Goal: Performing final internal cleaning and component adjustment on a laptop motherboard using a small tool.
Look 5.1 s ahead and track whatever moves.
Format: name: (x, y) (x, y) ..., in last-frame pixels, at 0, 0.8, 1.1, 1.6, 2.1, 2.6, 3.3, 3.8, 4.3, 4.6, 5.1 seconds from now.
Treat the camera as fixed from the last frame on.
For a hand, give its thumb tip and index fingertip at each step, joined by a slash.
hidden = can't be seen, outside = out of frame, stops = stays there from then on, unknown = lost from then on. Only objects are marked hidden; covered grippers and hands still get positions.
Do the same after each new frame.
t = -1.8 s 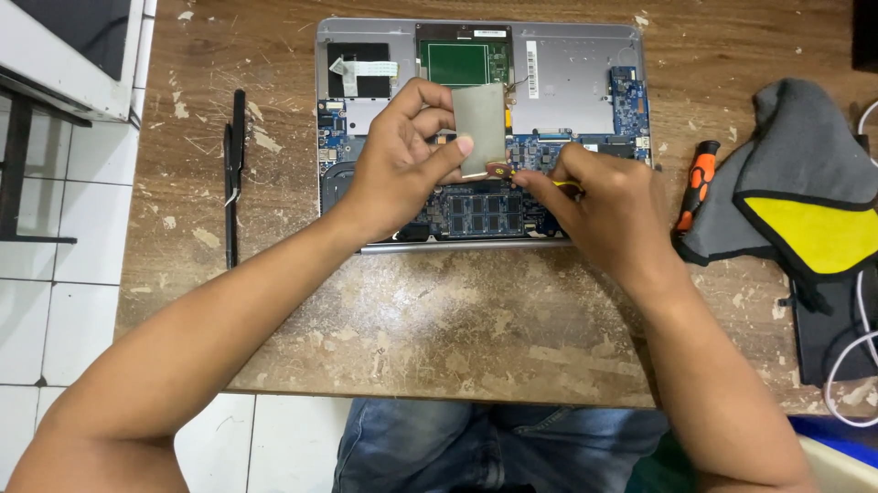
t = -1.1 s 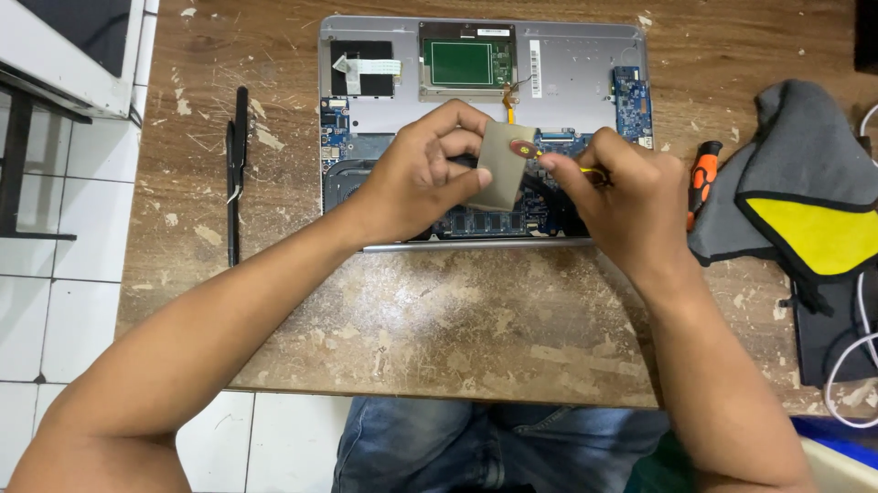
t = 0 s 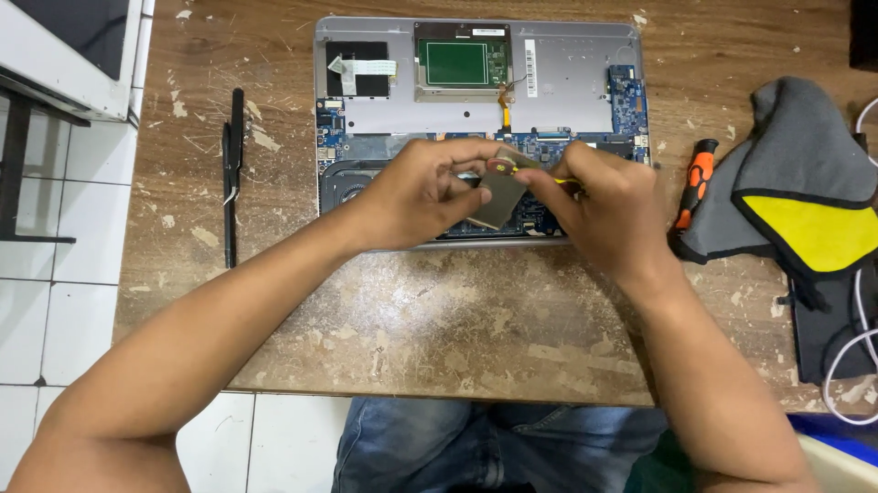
rectangular metal shield plate: (499, 188) (488, 144) (477, 129) (496, 179) (479, 196) (471, 149) (470, 154) (461, 147) (473, 155) (461, 139) (470, 147)
left hand: (491, 199)/(525, 160) (480, 156)/(488, 107) (471, 140)/(470, 93) (488, 188)/(517, 149) (500, 204)/(513, 189) (480, 152)/(491, 150) (485, 158)/(500, 159) (477, 142)/(493, 162) (486, 157)/(495, 190) (479, 145)/(491, 155) (477, 141)/(467, 166)
right hand: (522, 178)/(570, 192) (523, 174)/(572, 194) (515, 181)/(566, 198) (538, 162)/(589, 180) (523, 182)/(572, 194) (525, 177)/(574, 190) (540, 162)/(589, 179) (527, 173)/(578, 188) (520, 180)/(569, 191) (516, 182)/(569, 196) (514, 188)/(569, 199)

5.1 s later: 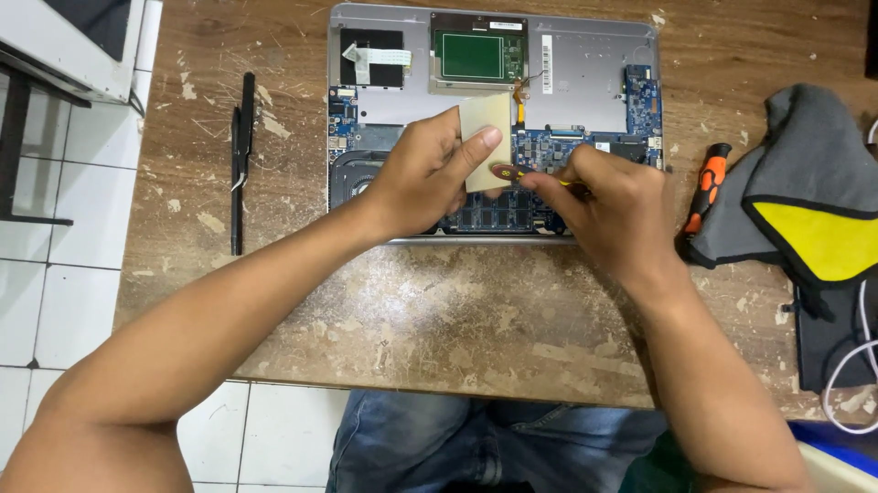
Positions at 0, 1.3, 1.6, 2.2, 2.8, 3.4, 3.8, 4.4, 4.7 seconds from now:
rectangular metal shield plate: (486, 142) (497, 220) (496, 219) (496, 168) (484, 173) (488, 175) (487, 178) (493, 187) (493, 164)
small yellow-handled brush: (543, 179) (546, 183) (547, 182) (563, 164) (548, 178) (560, 167) (560, 167) (551, 174) (560, 164)
left hand: (494, 136)/(481, 162) (515, 202)/(468, 237) (516, 201)/(480, 232) (506, 153)/(517, 178) (493, 147)/(502, 185) (506, 160)/(507, 188) (510, 173)/(516, 186) (515, 199)/(522, 193) (506, 190)/(519, 177)
right hand: (527, 186)/(582, 199) (531, 180)/(565, 202) (528, 179)/(563, 199) (546, 162)/(583, 189) (532, 175)/(566, 203) (545, 163)/(583, 192) (545, 167)/(588, 187) (537, 169)/(573, 193) (545, 161)/(587, 186)

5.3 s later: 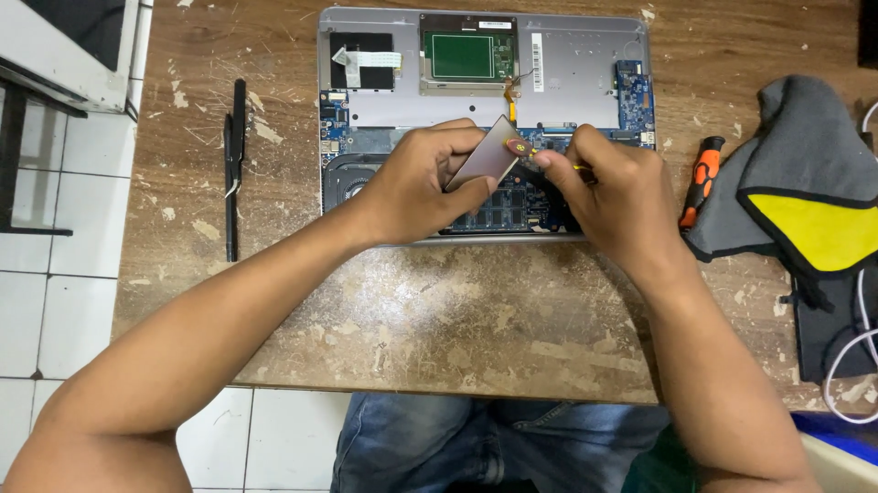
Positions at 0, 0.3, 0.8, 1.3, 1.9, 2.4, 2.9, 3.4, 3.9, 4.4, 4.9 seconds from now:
rectangular metal shield plate: (483, 162) (485, 159) (487, 160) (488, 182) (482, 136) (481, 147) (482, 155) (495, 221) (474, 175) (487, 186) (474, 151)
small yellow-handled brush: (554, 160) (537, 174) (547, 164) (552, 167) (551, 162) (561, 158) (560, 162) (533, 191) (545, 167) (546, 170) (553, 164)
left hand: (484, 184)/(497, 182) (480, 177)/(496, 182) (487, 178)/(510, 174) (480, 206)/(509, 203) (478, 143)/(472, 181) (490, 142)/(485, 180) (491, 149)/(492, 186) (503, 221)/(490, 235) (489, 177)/(494, 162) (502, 194)/(519, 196) (500, 163)/(513, 161)
right hand: (539, 155)/(583, 179) (525, 170)/(561, 194) (531, 159)/(573, 182) (537, 161)/(580, 182) (540, 158)/(579, 183) (548, 154)/(594, 173) (547, 157)/(592, 176) (515, 190)/(550, 200) (531, 165)/(568, 189) (531, 164)/(569, 186) (536, 159)/(579, 184)

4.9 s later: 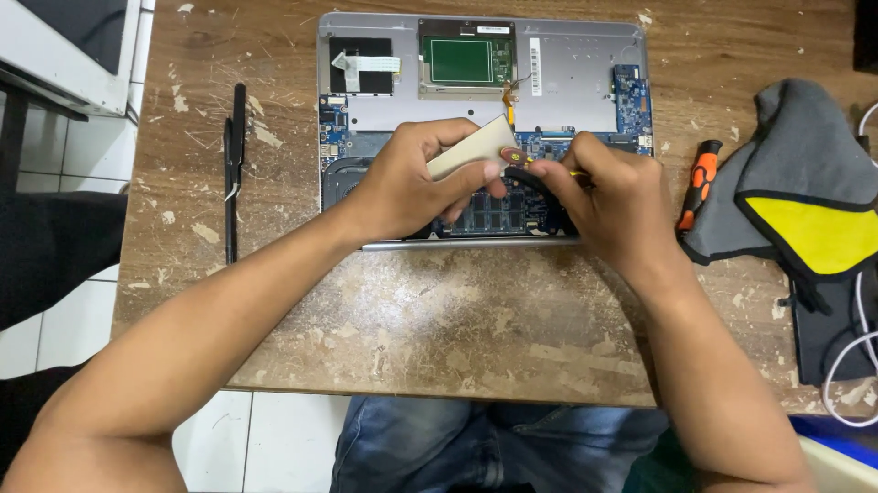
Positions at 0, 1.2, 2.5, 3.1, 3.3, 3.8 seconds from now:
rectangular metal shield plate: (472, 155) (483, 158) (490, 160) (493, 190) (492, 184) (486, 213)
small yellow-handled brush: (551, 167) (552, 164) (548, 172) (551, 168) (554, 164) (538, 181)
left hand: (498, 167)/(511, 164) (487, 170)/(482, 199) (498, 162)/(493, 161) (503, 192)/(502, 193) (502, 182)/(520, 179) (493, 203)/(497, 230)
right hand: (534, 162)/(577, 187) (535, 162)/(580, 183) (530, 173)/(576, 184) (536, 168)/(581, 181) (540, 165)/(582, 180) (520, 176)/(548, 195)

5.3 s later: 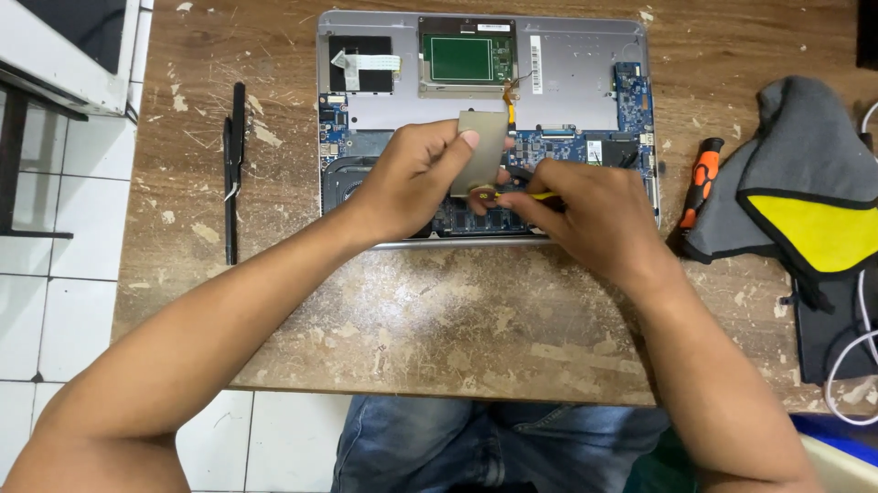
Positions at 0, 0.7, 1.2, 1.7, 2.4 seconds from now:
rectangular metal shield plate: (479, 153) (486, 160) (486, 164) (481, 165) (487, 177)
small yellow-handled brush: (524, 197) (512, 204) (513, 205) (528, 190) (547, 169)
left hand: (475, 126)/(507, 164) (479, 148)/(523, 135) (471, 149)/(512, 139) (476, 148)/(516, 146) (477, 176)/(517, 181)
right hand: (507, 200)/(536, 205) (494, 206)/(523, 210) (488, 205)/(520, 206) (514, 191)/(553, 197) (532, 162)/(573, 179)

